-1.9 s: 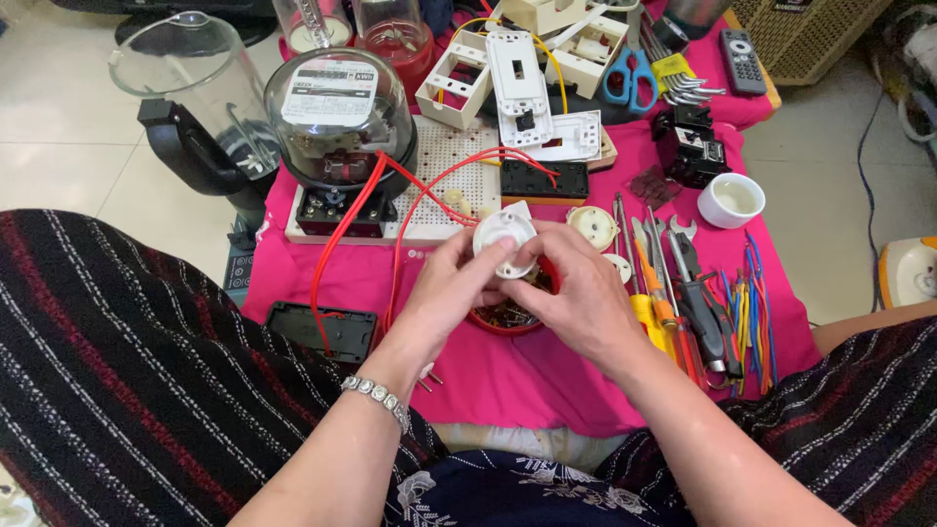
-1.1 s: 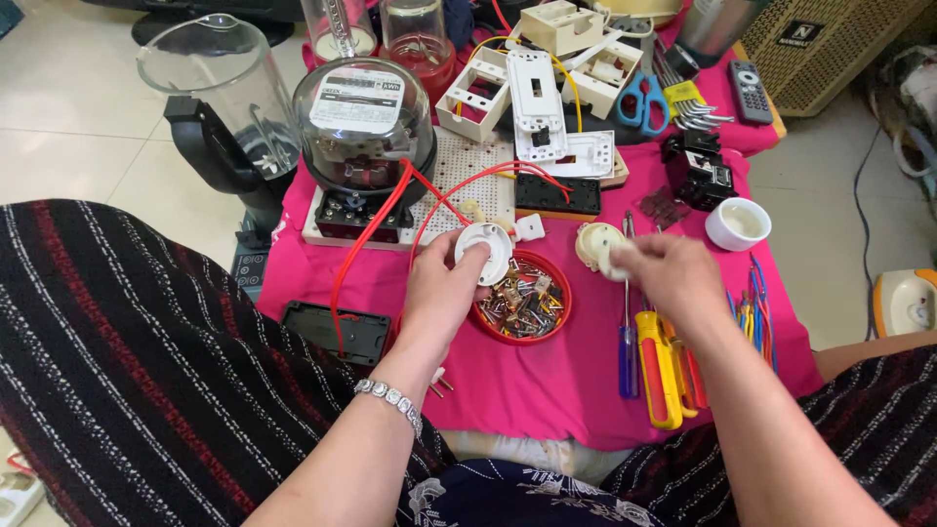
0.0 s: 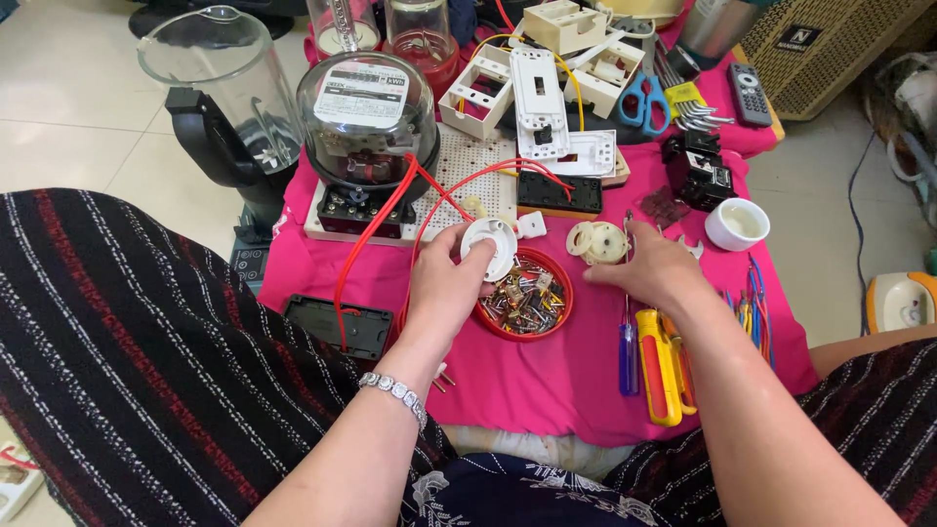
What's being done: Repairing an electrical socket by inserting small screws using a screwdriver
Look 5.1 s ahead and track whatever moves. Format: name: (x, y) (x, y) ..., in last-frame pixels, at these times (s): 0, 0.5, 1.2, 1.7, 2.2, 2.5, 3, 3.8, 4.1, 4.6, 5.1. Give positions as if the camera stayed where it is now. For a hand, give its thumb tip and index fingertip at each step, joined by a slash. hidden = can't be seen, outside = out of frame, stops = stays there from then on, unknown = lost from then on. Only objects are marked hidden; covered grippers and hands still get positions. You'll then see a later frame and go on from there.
white round lamp socket: (489, 247) (487, 250) (463, 241) (479, 247) (514, 249) (476, 256) (462, 271) stops
red bowl of screws: (524, 296) (524, 296) (527, 295) (547, 303) stops
cream round socket base: (605, 243) (605, 218) stops
left hand: (490, 244)/(478, 232) (489, 246)/(474, 234) (457, 235)/(444, 230) (463, 240)/(458, 227) (505, 257)/(498, 222) (470, 249)/(468, 231) (462, 262)/(467, 234) (466, 264)/(477, 236) stops
right hand: (585, 273)/(631, 232) (586, 245)/(618, 221) (575, 287)/(568, 280) (588, 291)/(587, 282) (544, 258)/(544, 237) (574, 269)/(566, 257) (546, 315)/(542, 305) (535, 312)/(520, 297) (561, 299)/(548, 298) (581, 295)/(550, 301) (592, 302)/(558, 299)

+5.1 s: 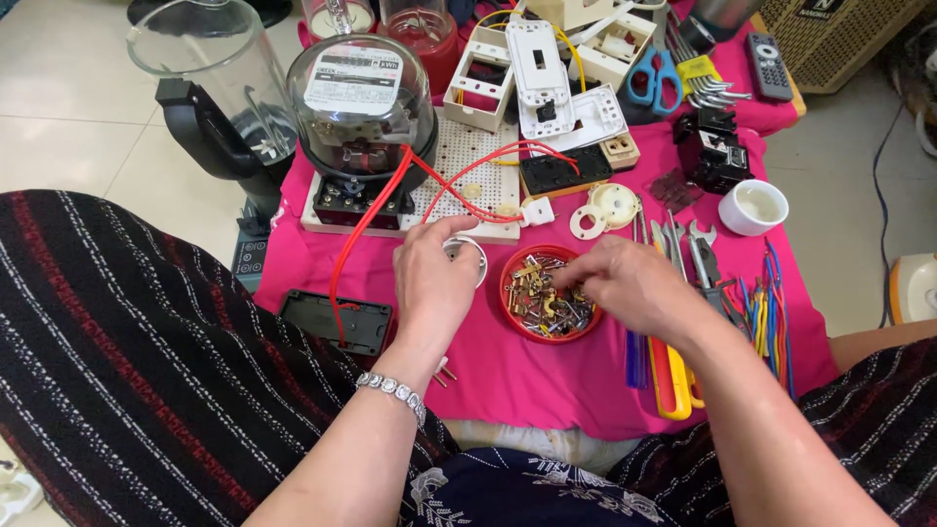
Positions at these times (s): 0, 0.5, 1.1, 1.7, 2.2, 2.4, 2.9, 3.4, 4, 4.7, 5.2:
right hand: (596, 291)/(561, 288) (603, 284)/(571, 280) (634, 271)/(597, 267) (622, 285)/(583, 297) (604, 287)/(559, 277) (618, 277)/(582, 278) (603, 279)/(570, 279) (592, 281)/(557, 270) (581, 287)/(542, 266) (595, 282)/(563, 283) (572, 291)/(551, 283)

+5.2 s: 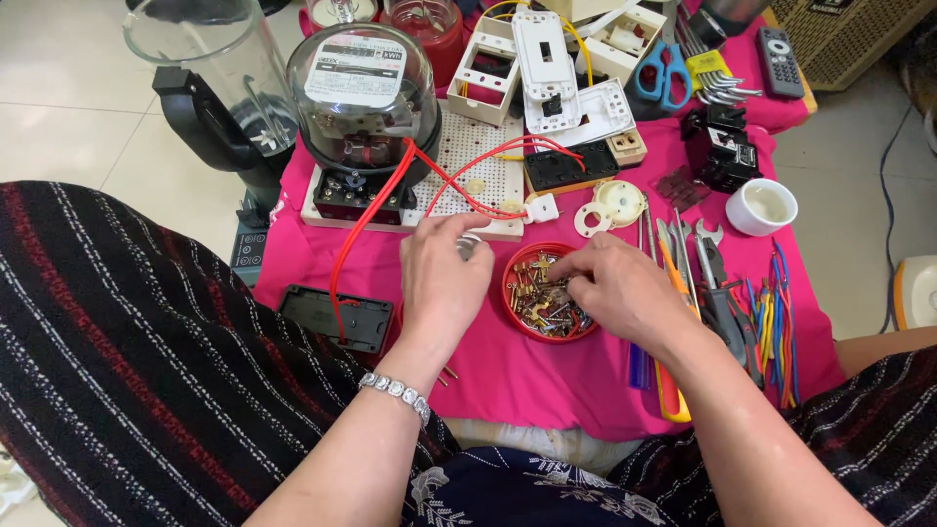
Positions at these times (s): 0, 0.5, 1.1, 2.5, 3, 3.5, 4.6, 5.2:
left hand: (481, 252)/(491, 225) (521, 296)/(516, 287) (513, 273)/(510, 270) (512, 261)/(508, 263) (511, 261)/(509, 262) (535, 290)/(527, 272) (542, 180)/(535, 184) (531, 187)/(536, 186)
right hand: (577, 287)/(555, 279) (574, 282)/(570, 272) (563, 295)/(554, 301) (529, 317)/(535, 312) (523, 307)/(538, 309) (594, 257)/(590, 254) (635, 225)/(629, 222) (615, 235)/(609, 234)

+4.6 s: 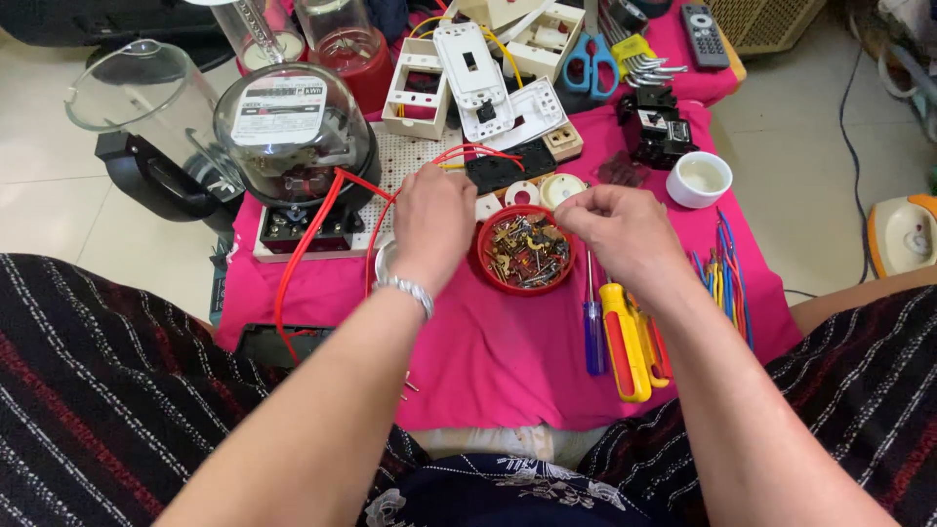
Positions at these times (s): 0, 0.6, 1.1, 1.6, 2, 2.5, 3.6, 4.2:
small metal screw: hidden hidden hidden hidden hidden hidden (517, 276) (497, 277)
left hand: (476, 188)/(471, 193) (473, 195)/(479, 193) (469, 189)/(458, 186) (443, 201)/(452, 199) (418, 194)/(430, 186) (451, 266)/(457, 258) (484, 284)/(495, 267) (489, 280)/(496, 272)
right hand: (563, 221)/(560, 218) (549, 233)/(546, 232) (549, 237)/(543, 233) (543, 241)/(537, 238) (520, 306)/(514, 312) (533, 262)/(530, 258) (544, 300)/(536, 292) (501, 271)/(495, 294)

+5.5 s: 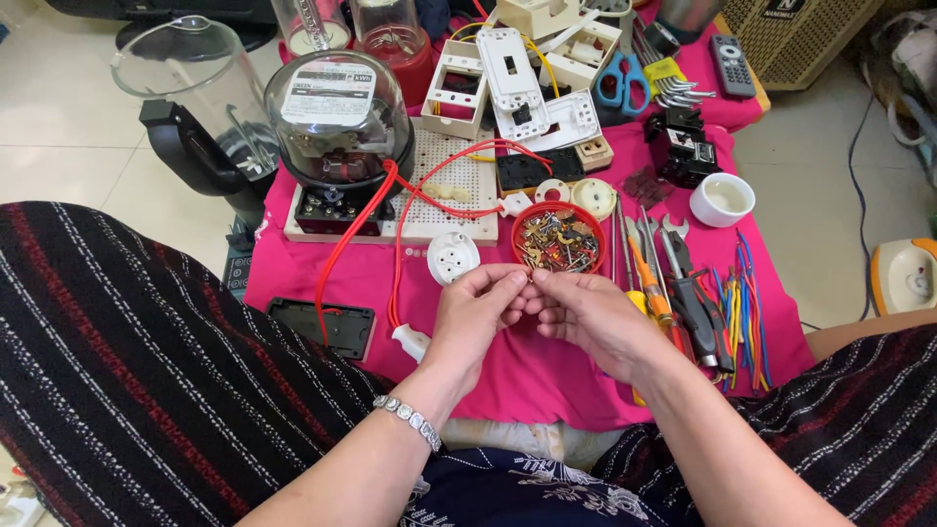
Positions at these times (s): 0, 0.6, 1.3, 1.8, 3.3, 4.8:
small metal screw: (530, 274) (530, 273) (531, 273) (532, 272) (522, 294) (526, 279)
left hand: (521, 276)/(527, 270) (524, 276)/(529, 269) (523, 277)/(529, 270) (523, 277)/(528, 270) (510, 278)/(524, 305) (522, 285)/(523, 289)
right hand: (532, 271)/(525, 290) (534, 271)/(525, 287) (536, 270)/(530, 291) (535, 267)/(527, 290) (536, 309)/(536, 301) (533, 291)/(529, 274)

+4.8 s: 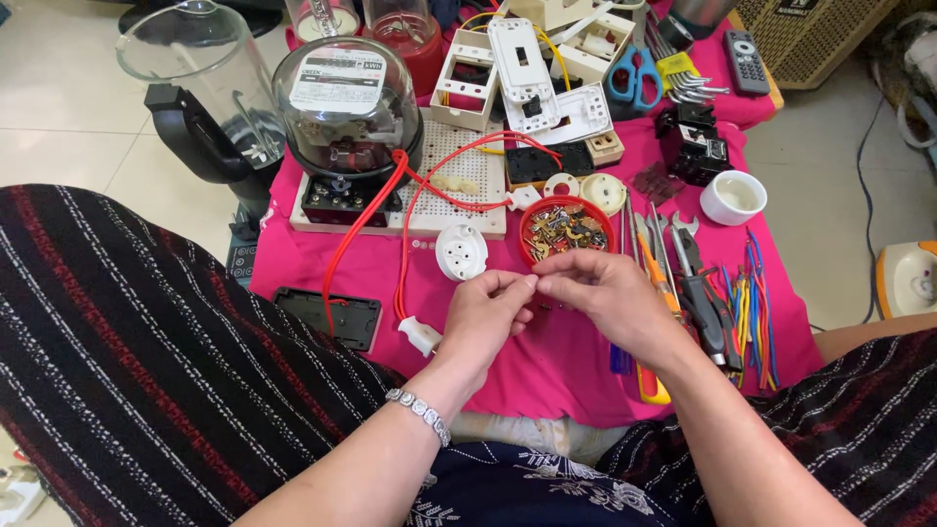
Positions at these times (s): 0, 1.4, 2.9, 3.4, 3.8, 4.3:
white round lamp socket: (461, 252) (495, 241) (516, 271) (513, 277) (518, 274) (521, 273)
small metal screw: (534, 277) (546, 255) (548, 256) (540, 257) (528, 268) (523, 270)
left hand: (530, 283)/(531, 287) (466, 245)/(466, 229) (496, 256)/(501, 240) (511, 286)/(505, 254) (516, 294)/(508, 254) (524, 295)/(520, 252)
right hand: (542, 289)/(538, 272) (549, 262)/(549, 244) (553, 267)/(556, 250) (550, 267)/(545, 255) (538, 272)/(537, 258) (534, 279)/(533, 266)

